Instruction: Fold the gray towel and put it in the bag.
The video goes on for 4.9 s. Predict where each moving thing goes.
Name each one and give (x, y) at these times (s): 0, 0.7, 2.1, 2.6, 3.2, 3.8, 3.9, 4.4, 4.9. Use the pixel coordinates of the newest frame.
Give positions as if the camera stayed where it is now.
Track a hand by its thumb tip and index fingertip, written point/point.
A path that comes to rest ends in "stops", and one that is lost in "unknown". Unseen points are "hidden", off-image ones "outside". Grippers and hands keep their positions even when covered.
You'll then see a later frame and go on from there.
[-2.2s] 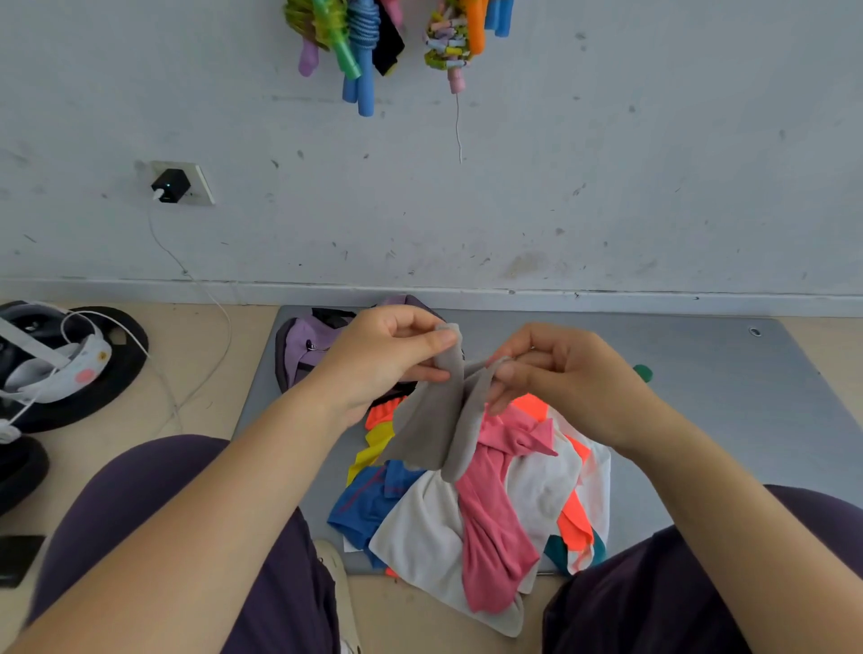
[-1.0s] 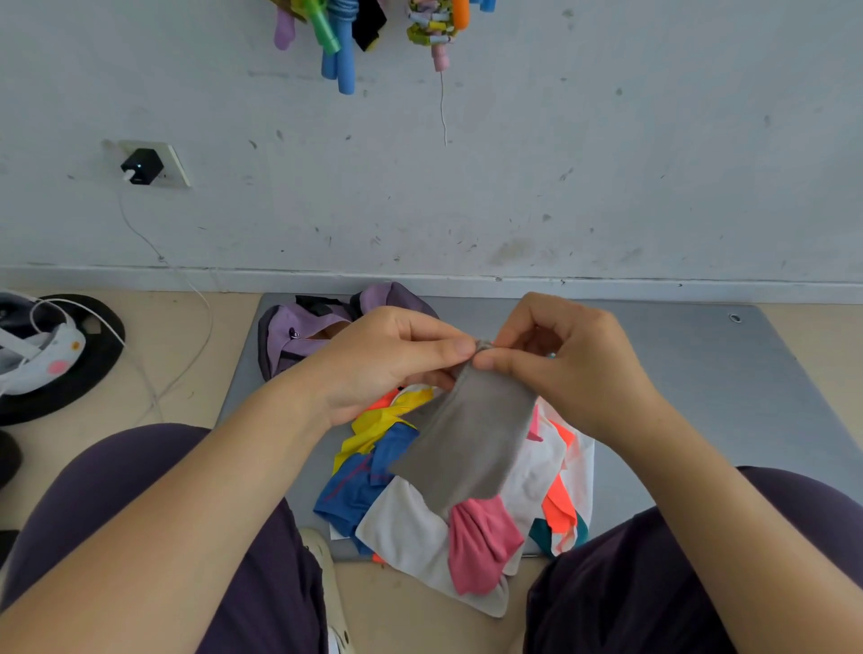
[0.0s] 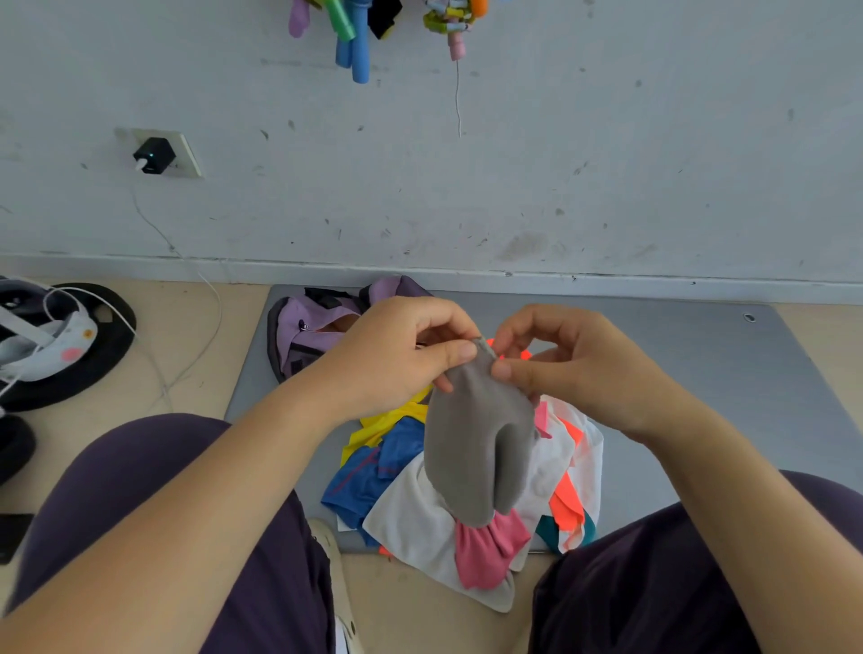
gray towel: (477, 434) (462, 389) (485, 379) (464, 383) (471, 375) (496, 434) (496, 430) (475, 399) (484, 366)
left hand: (467, 347)/(476, 346) (429, 280)/(433, 285) (386, 316)/(394, 317) (364, 304)/(358, 313) (420, 312)/(398, 326) (474, 333)/(492, 337) (476, 330)/(496, 335) (464, 320)/(472, 311) (430, 317)/(436, 312)
right hand: (492, 370)/(493, 350) (497, 391)/(513, 389) (585, 333)/(580, 337) (594, 322)/(604, 332) (550, 341)/(560, 323) (493, 351)/(504, 354) (499, 345)/(510, 347) (533, 358)/(535, 338) (546, 332)/(561, 330)

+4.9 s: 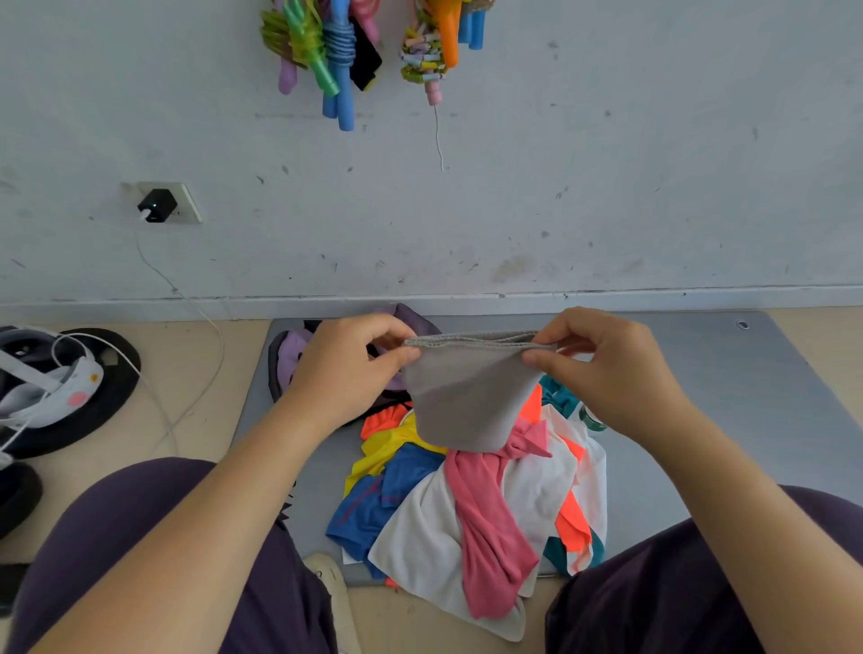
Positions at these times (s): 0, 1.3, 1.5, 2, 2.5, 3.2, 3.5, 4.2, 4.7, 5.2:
gray towel: (469, 391) (469, 368) (464, 396) (466, 378) (476, 391) (467, 401) (470, 391) (461, 370) (432, 352) (468, 360)
left hand: (416, 346)/(421, 342) (423, 316)/(432, 303) (422, 314)/(402, 265) (426, 342)/(425, 318) (441, 315)/(457, 324) (428, 319)/(414, 293) (443, 373)/(440, 338) (412, 306)/(413, 314) (445, 331)/(456, 337) (467, 342)/(476, 321)
right hand: (526, 355)/(538, 353) (527, 318)/(524, 315) (534, 317)/(534, 286) (519, 350)/(520, 324) (538, 312)/(545, 335) (523, 329)/(521, 304) (507, 383)/(504, 350) (506, 356)/(490, 352) (457, 430)/(462, 390) (486, 347)/(474, 338)

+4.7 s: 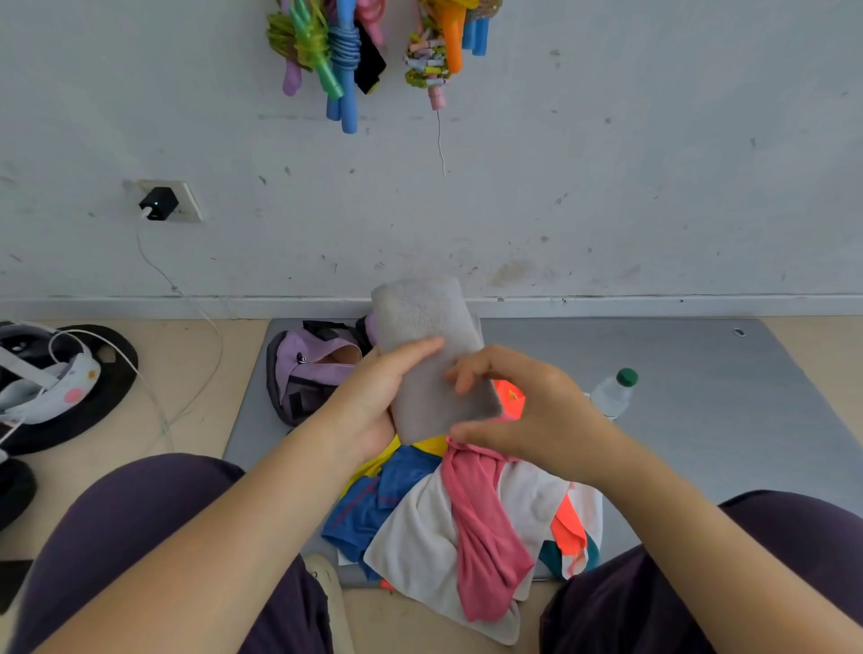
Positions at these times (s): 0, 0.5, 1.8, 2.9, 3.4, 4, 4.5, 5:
gray towel: (431, 353) (467, 362) (392, 328) (395, 325) (342, 290) (375, 309) (351, 348) (339, 356)
purple duffel bag: (326, 364) (326, 364) (332, 348) (346, 347) stops
left hand: (445, 333)/(455, 339) (467, 344)/(476, 324) (356, 351)/(345, 376) (327, 336)/(313, 315) (313, 318)/(305, 295) (324, 349)/(311, 312) (323, 359)/(305, 330) (323, 363)/(302, 331)
right hand: (456, 432)/(461, 392) (485, 349)/(473, 341) (394, 319)/(396, 324) (402, 313)/(411, 312) (348, 294)/(356, 289) (391, 310)/(394, 302) (346, 341)/(357, 344) (347, 355)/(355, 348)

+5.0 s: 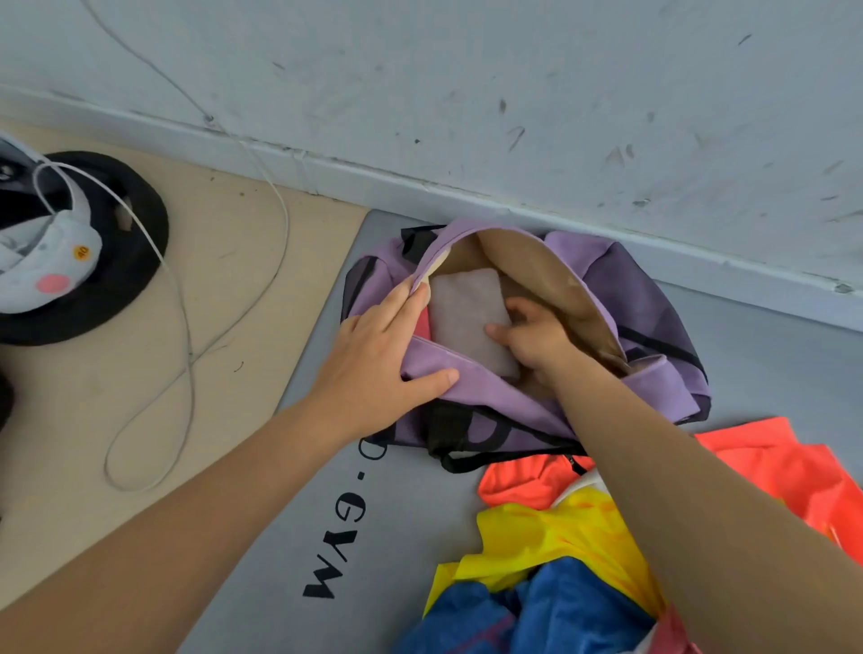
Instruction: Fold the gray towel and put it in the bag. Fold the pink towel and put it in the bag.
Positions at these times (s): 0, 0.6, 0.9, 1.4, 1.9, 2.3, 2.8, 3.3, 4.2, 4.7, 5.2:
left hand: (454, 368)/(424, 278) (607, 437)/(586, 422) (674, 602)/(652, 592) unknown
right hand: (487, 322)/(500, 305) (672, 425)/(663, 423) outside/(775, 649) unknown

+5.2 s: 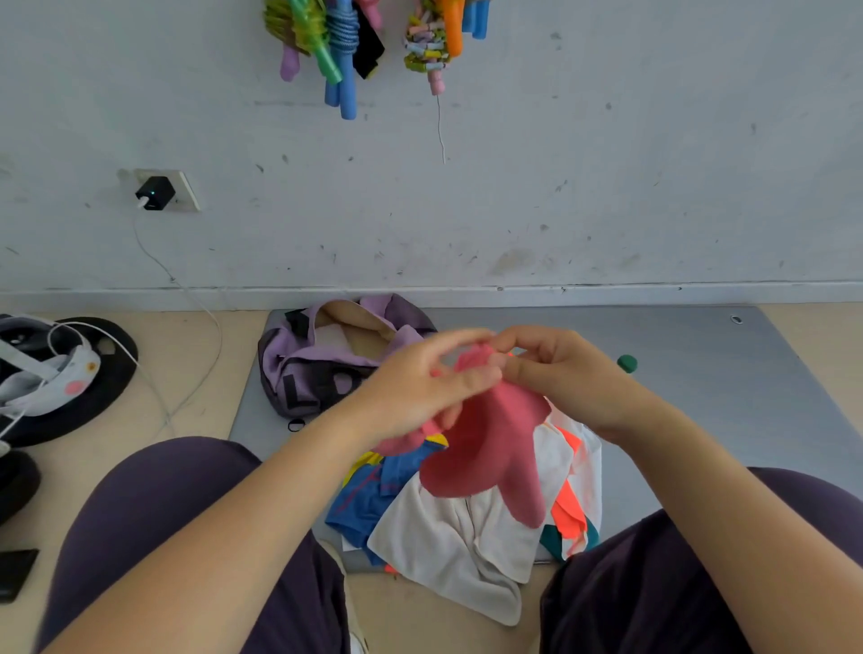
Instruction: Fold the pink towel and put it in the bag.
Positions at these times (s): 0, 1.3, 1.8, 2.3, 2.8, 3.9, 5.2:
pink towel: (488, 434) (451, 398) (481, 472) (441, 425) (471, 434) (472, 476) (473, 381)
left hand: (501, 371)/(502, 346) (434, 348)/(429, 320) (464, 367)/(458, 367) (439, 339)/(443, 343) (457, 343)/(462, 348) (474, 361)/(487, 362) (384, 361)/(386, 354)
right hand: (487, 358)/(484, 368) (508, 356)/(515, 347) (492, 382)/(491, 380) (493, 380)/(479, 368) (489, 371)/(495, 376) (481, 377)/(488, 370) (578, 340)/(561, 340)

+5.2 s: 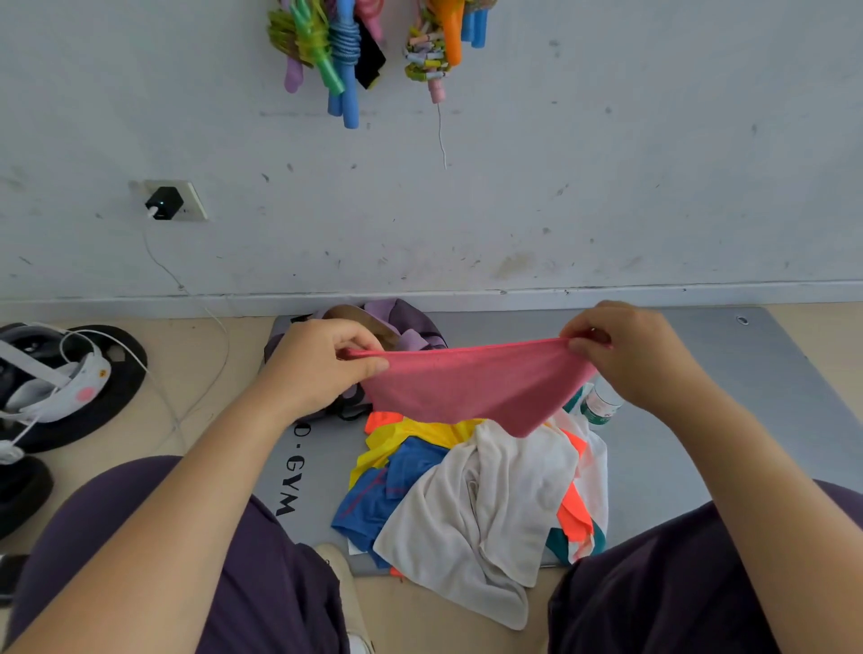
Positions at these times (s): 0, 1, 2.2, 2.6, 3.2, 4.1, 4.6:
pink towel: (475, 383) (461, 398) (465, 421) (485, 396) (469, 393) (471, 371) (468, 383)
left hand: (387, 364)/(389, 356) (358, 312)/(337, 329) (450, 352)/(450, 338) (428, 359)/(432, 353) (436, 311)/(459, 327) (427, 324)/(424, 301) (428, 349)/(431, 313)
right hand: (579, 341)/(562, 341) (557, 333)/(577, 335) (522, 378)/(528, 360) (531, 371)/(537, 369) (545, 304)/(551, 320) (520, 333)/(520, 297) (517, 356)/(510, 324)

